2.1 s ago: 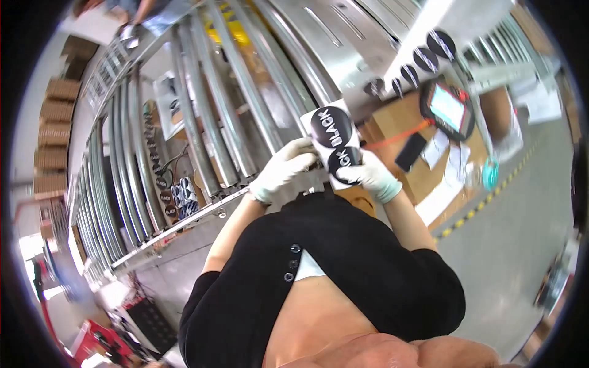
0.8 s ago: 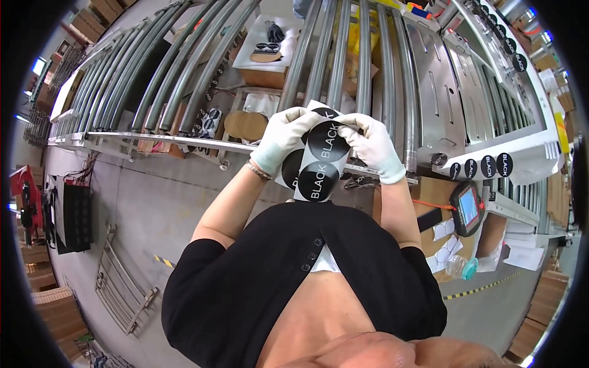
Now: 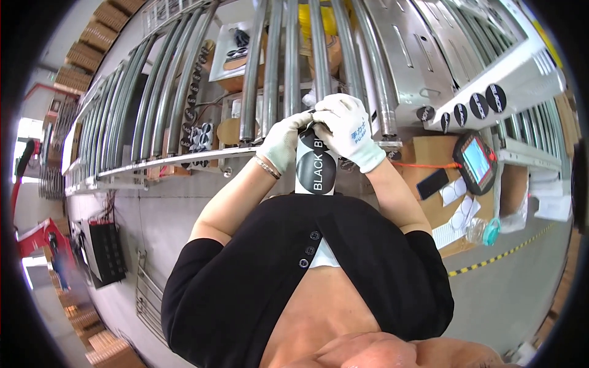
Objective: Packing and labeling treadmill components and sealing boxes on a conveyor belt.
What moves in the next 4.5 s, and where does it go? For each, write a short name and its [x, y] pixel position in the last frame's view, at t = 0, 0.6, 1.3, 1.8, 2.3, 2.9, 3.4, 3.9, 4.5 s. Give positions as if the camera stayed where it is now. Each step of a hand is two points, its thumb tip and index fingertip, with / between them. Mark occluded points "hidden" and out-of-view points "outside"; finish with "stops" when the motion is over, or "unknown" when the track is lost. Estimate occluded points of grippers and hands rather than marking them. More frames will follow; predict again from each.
stack of BLACK sticker sheets: [311, 156] [297, 159] [283, 160] [275, 153] [276, 157] [275, 151] [280, 163] [286, 164] [288, 170]
white sticker backing sheet: [316, 152] [294, 155] [269, 156] [293, 146] [292, 148] [291, 133] [279, 131] [295, 127] [303, 134]
round BLACK sticker: [315, 136] [301, 140] [285, 141] [387, 122] [396, 134] [406, 147] stops
round BLACK sticker: [317, 172] [300, 173] [286, 174] [295, 157] [296, 170] [305, 157] [293, 148] [297, 152] [298, 156]
left hand: [311, 112]/[321, 112] [296, 114]/[305, 114] [278, 118]/[287, 120] [271, 122]/[278, 123] [275, 119]/[284, 118] [270, 114]/[286, 129] [286, 126]/[296, 129] [294, 129]/[299, 133] [298, 133]/[302, 136]
right hand: [321, 125]/[319, 117] [304, 131]/[302, 123] [287, 131]/[285, 123] [387, 127]/[411, 121] [402, 136]/[429, 132] [318, 124]/[319, 122] [297, 146]/[293, 124] [303, 149]/[301, 133] [304, 148]/[308, 139]

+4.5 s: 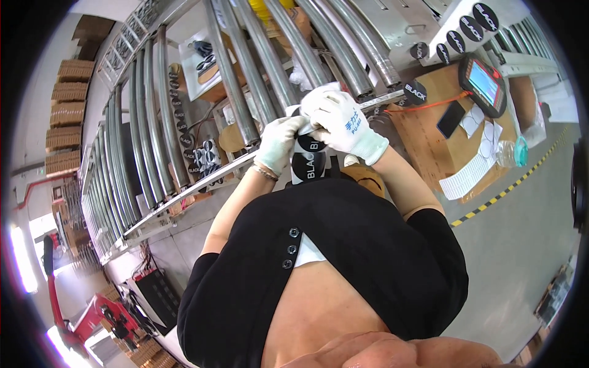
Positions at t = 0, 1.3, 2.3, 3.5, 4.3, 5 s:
stack of BLACK sticker sheets: [307, 158] [361, 134] [363, 130] [263, 169] [274, 177] [273, 163]
white sticker backing sheet: [313, 120] [390, 110] [476, 124] stops
white sticker backing sheet: hidden [362, 135] [363, 130] [262, 166] [271, 166] [283, 148]
round BLACK sticker: [312, 140] hidden [391, 106] stops
round BLACK sticker: hidden [400, 113] [412, 102] [218, 195] [227, 173] [367, 108]
round BLACK sticker: hidden [359, 151] [361, 149] [272, 178] [280, 179] [293, 161]
left hand: [302, 117]/[308, 118] [365, 112]/[363, 118] [359, 114]/[352, 79] [251, 157]/[238, 147] [254, 135]/[260, 133] [254, 129]/[260, 127]
right hand: [315, 131]/[316, 120] [383, 124]/[379, 121] [426, 116]/[432, 108] [249, 138]/[242, 136] [258, 142]/[246, 137] [369, 104]/[378, 100]

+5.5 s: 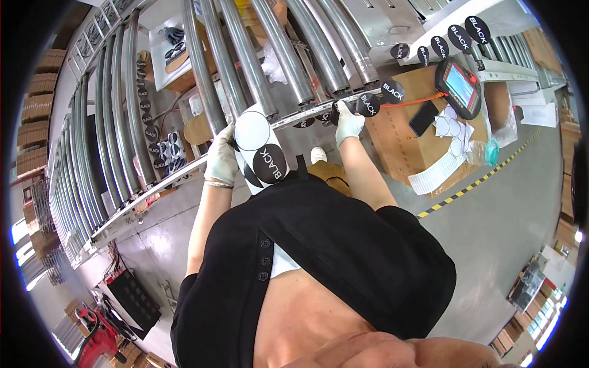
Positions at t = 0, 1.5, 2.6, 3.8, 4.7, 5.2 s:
stack of BLACK sticker sheets: [248, 164] [224, 180] [216, 189] [248, 162] [311, 114] [321, 120]
white sticker backing sheet: [260, 146] [180, 219] [156, 216] [241, 140] [367, 109] [443, 129]
white sticker backing sheet: hidden hidden hidden hidden [311, 114] [321, 120]
round BLACK sticker: [270, 163] [227, 168] [216, 172] [311, 130] hidden hidden
left hand: [230, 125]/[237, 123] [195, 171]/[203, 169] [192, 165]/[199, 158] [231, 129]/[238, 124] [310, 104]/[311, 108] [317, 108]/[318, 113]
right hand: [340, 101]/[350, 106] [213, 154]/[212, 144] [214, 168]/[196, 157] [313, 123]/[320, 120] [354, 122]/[349, 123] [435, 128]/[432, 127]

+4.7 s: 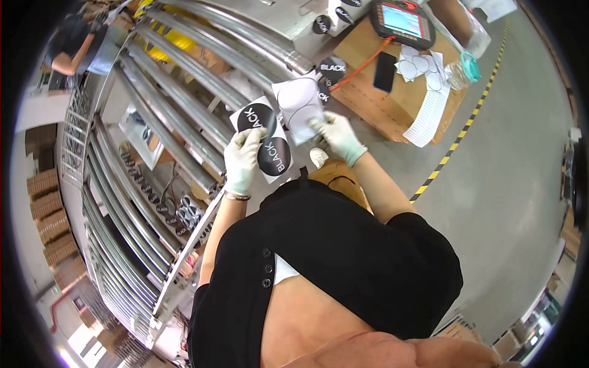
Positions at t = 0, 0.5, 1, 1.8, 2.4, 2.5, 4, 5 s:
stack of BLACK sticker sheets: [263, 138] [275, 138] [271, 137] [234, 179] [217, 199] [215, 198] [220, 221] [228, 217]
white sticker backing sheet: [300, 108] [409, 75] [416, 72] hidden hidden hidden [387, 90] [387, 90]
white sticker backing sheet: [263, 138] [275, 138] [271, 137] [234, 179] [217, 199] [215, 198] [218, 212] [226, 209]
round BLACK sticker: [256, 121] [267, 120] [262, 120] [227, 168] [209, 190] [208, 190] [211, 202] [224, 200]
round BLACK sticker: [273, 156] [284, 156] [281, 153] [245, 192] [227, 209] [226, 210] [227, 226] [237, 229]
left hand: [257, 130]/[262, 131] [265, 130]/[270, 132] [263, 137]/[253, 115] [228, 185]/[199, 167] [210, 209]/[180, 197] [209, 211]/[180, 198] [192, 195]/[198, 188] [212, 197]/[216, 196]
right hand: [311, 120]/[310, 122] [406, 76]/[404, 76] [396, 70]/[403, 73] [217, 145]/[222, 149] [197, 170]/[202, 173] [195, 171]/[201, 173] [210, 195]/[191, 189] [205, 189]/[196, 175]

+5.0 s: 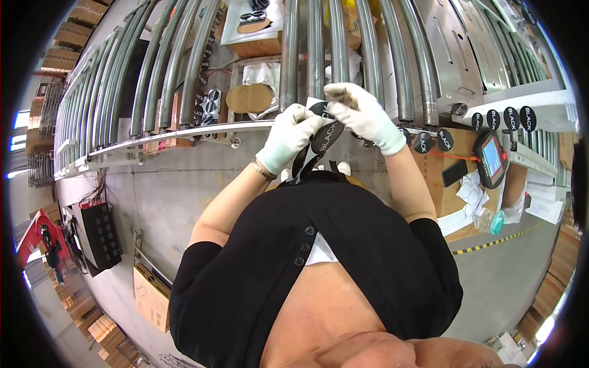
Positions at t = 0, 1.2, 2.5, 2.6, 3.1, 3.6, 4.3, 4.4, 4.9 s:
stack of BLACK sticker sheets: [308, 149] [292, 147] [271, 151] [272, 152] [256, 160] [262, 164] [258, 170] stops
white sticker backing sheet: [318, 143] [310, 137] [290, 134] [290, 136] [274, 146] [282, 149] [278, 154] stops
round BLACK sticker: [325, 134] [318, 120] [346, 145] [342, 147] [338, 143] [319, 148] [340, 139] stops
round BLACK sticker: [307, 166] [305, 154] [295, 150] [296, 153] [279, 163] [286, 166] [282, 172] stops
left hand: [319, 121]/[318, 124] [304, 100]/[309, 104] [262, 109]/[268, 109] [263, 110]/[270, 110] [248, 119]/[255, 119] [258, 118]/[267, 118] [254, 126]/[263, 124] stops
right hand: [327, 111]/[327, 93] [319, 113]/[312, 89] [350, 140]/[351, 141] [347, 139]/[346, 143] [340, 137]/[344, 144] [324, 143]/[324, 146] [345, 132]/[346, 139] [343, 132]/[342, 139] [342, 137]/[341, 141]

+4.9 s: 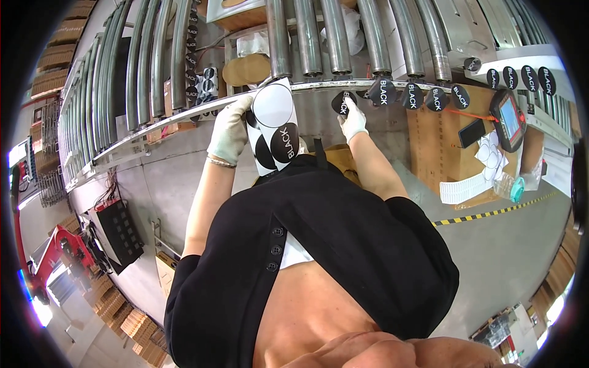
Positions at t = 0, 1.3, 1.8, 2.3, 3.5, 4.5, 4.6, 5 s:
stack of BLACK sticker sheets: [258, 144] [260, 135] [239, 111] [252, 151] [235, 141] [240, 146] [244, 147] [240, 117]
white sticker backing sheet: [279, 123] [273, 117] [279, 103] [253, 114] [223, 112] [234, 108] [242, 108] [301, 84]
round BLACK sticker: [285, 142] [271, 137] [267, 126] [239, 139] [316, 111] [318, 97] [318, 97] hidden
left hand: [248, 95]/[257, 92] [250, 91]/[258, 92] [233, 94]/[240, 97] [242, 107]/[253, 108] [206, 112]/[212, 108] [215, 106]/[225, 105] [224, 105]/[234, 104] [222, 101]/[226, 94]
right hand: [348, 97]/[347, 101] [286, 114]/[280, 116] [285, 88]/[285, 84] [260, 118]/[249, 82] [319, 106]/[328, 104] [300, 103]/[295, 112] [281, 97]/[273, 105] [303, 81]/[303, 78]

